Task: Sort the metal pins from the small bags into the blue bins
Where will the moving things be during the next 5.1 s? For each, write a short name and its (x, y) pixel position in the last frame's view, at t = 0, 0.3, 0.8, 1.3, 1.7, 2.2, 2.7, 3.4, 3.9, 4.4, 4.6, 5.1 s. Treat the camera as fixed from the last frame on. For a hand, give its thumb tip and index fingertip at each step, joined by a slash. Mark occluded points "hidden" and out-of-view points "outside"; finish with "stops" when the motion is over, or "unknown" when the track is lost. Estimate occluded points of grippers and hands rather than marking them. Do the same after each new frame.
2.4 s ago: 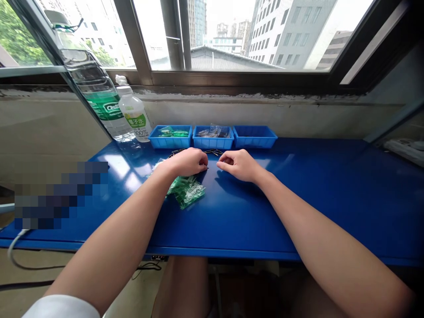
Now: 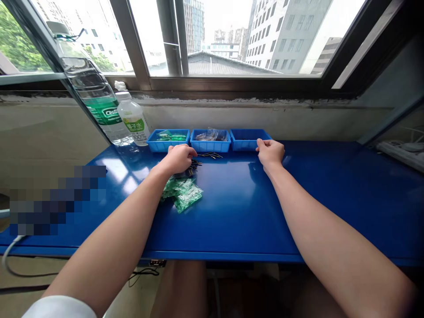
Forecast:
thin metal pin: hidden hidden hidden (230, 148) (256, 138) hidden hidden hidden hidden hidden hidden hidden
thin metal pin: hidden hidden hidden hidden hidden hidden (216, 158) (255, 138) (251, 139) (251, 140) (258, 139) hidden
left hand: (189, 157)/(196, 158) (192, 158)/(196, 159) (200, 158)/(201, 162) (197, 148)/(201, 149) (196, 154)/(199, 155) (197, 155)/(197, 159) (212, 155)/(213, 157) (184, 151)/(186, 152) (190, 156)/(189, 156) (196, 159)/(199, 159) stops
right hand: (259, 139)/(257, 146) (255, 138)/(254, 147) (228, 150)/(229, 155) (231, 150)/(229, 152) (256, 138)/(257, 145) (248, 138)/(248, 148) (217, 160)/(215, 161) (254, 141)/(255, 145) (253, 139)/(255, 147) (256, 136)/(256, 145) (261, 136)/(261, 144) (260, 137)/(259, 142)

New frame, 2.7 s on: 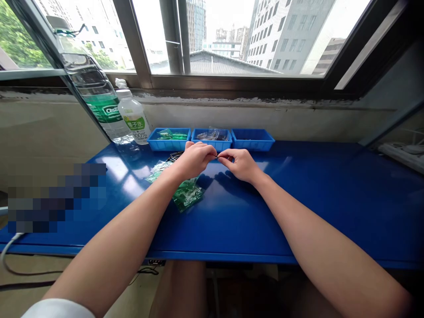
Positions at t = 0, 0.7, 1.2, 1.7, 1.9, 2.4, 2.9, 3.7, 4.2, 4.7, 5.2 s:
thin metal pin: (217, 157) (257, 138) (253, 139) (253, 140) (260, 139) hidden hidden hidden hidden hidden hidden
thin metal pin: hidden hidden hidden hidden hidden hidden hidden hidden hidden (203, 162) (216, 158)
left hand: (213, 155)/(215, 157) (185, 150)/(187, 151) (191, 155)/(190, 156) (197, 158)/(200, 159) (197, 158)/(199, 157) (199, 157)/(200, 157) (185, 148)/(183, 138) (187, 146)/(186, 137) (200, 159)/(200, 162) (203, 158)/(202, 163) (214, 157)/(213, 157)
right hand: (219, 159)/(216, 161) (256, 141)/(257, 145) (255, 138)/(256, 147) (258, 136)/(258, 145) (263, 136)/(262, 144) (262, 137)/(261, 143) (262, 140)/(265, 137) (260, 142)/(265, 140) (239, 147)/(237, 145) (226, 155)/(224, 157) (219, 159)/(216, 162)

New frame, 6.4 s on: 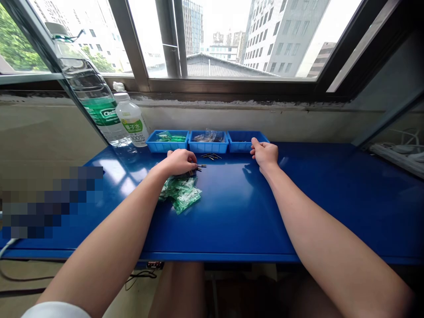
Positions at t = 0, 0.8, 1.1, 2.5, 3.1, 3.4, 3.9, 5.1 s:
thin metal pin: hidden (204, 161) (210, 160) (249, 144) hidden hidden hidden hidden
thin metal pin: hidden hidden hidden hidden (201, 165) (205, 164) (211, 164) (247, 141)
left hand: (198, 165)/(196, 165) (204, 160)/(202, 161) (213, 159)/(206, 161) (201, 166)/(196, 166) (198, 165)/(198, 167) (204, 164)/(205, 165) (209, 167)/(210, 167) (196, 164)/(196, 166)
right hand: (252, 139)/(251, 148) (214, 161)/(218, 167) (209, 166)/(208, 166) (250, 142)/(249, 146) (240, 142)/(239, 150) (217, 159)/(218, 164) (211, 168)/(210, 170) (248, 139)/(248, 148)

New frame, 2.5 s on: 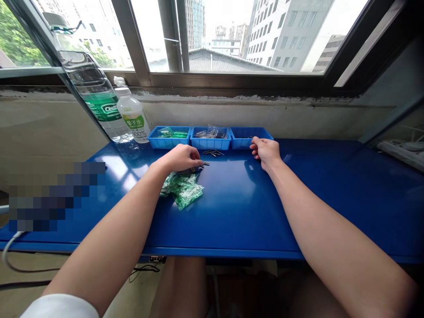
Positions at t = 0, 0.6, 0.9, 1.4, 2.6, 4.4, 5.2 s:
thin metal pin: hidden (203, 161) (207, 160) (213, 161) (250, 137) hidden hidden
left hand: (204, 162)/(198, 162) (200, 161)/(200, 163) (206, 160)/(207, 161) (211, 163)/(212, 163) (198, 160)/(198, 163) stops
right hand: (253, 138)/(252, 143) (243, 138)/(242, 147) (219, 156)/(220, 160) (214, 164)/(213, 166) (251, 135)/(251, 144) unknown

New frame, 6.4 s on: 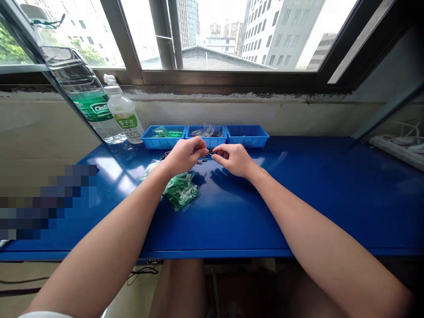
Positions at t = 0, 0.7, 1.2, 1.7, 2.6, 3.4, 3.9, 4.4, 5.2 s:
thin metal pin: (210, 153) (228, 137) (251, 131) hidden hidden hidden hidden hidden hidden
thin metal pin: hidden hidden hidden (204, 162) (208, 152) (242, 134) hidden hidden hidden
left hand: (207, 151)/(204, 153) (206, 153)/(204, 148) (204, 165)/(203, 163) (203, 160)/(203, 162) (213, 144)/(208, 144) (208, 164)/(208, 163) (205, 163)/(207, 165) (204, 151)/(212, 142) (213, 149)/(207, 150)
right hand: (213, 157)/(212, 154) (228, 141)/(226, 144) (249, 136)/(249, 139) (248, 135)/(248, 139) (210, 154)/(211, 159) (244, 135)/(242, 143) (242, 134)/(240, 142) (220, 147)/(219, 151) (213, 153)/(212, 156)

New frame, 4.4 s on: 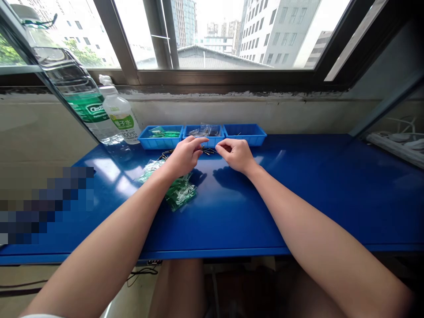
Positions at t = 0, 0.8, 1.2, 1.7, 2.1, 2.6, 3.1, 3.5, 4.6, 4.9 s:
thin metal pin: (202, 150) (209, 150) (229, 131) (240, 135) hidden hidden hidden hidden hidden hidden
bunch of dark metal pins: (208, 151) (208, 151) (208, 151) (208, 151) (208, 151) (208, 151) (208, 159) (208, 160) (207, 168) (207, 168)
left hand: (201, 151)/(209, 142) (210, 149)/(204, 149) (211, 160)/(210, 146) (209, 166)/(210, 162) (200, 161)/(204, 158) (199, 155)/(200, 149) (206, 160)/(210, 158) (202, 160)/(209, 155) (208, 159)/(209, 161) (206, 152)/(206, 156)
right hand: (217, 147)/(216, 151) (209, 153)/(209, 156) (232, 135)/(230, 141) (244, 133)/(242, 142) (236, 137)/(236, 143) (218, 156)/(213, 150) (213, 160)/(206, 157) (212, 161)/(209, 159) (211, 160)/(208, 157) (213, 154)/(213, 156)

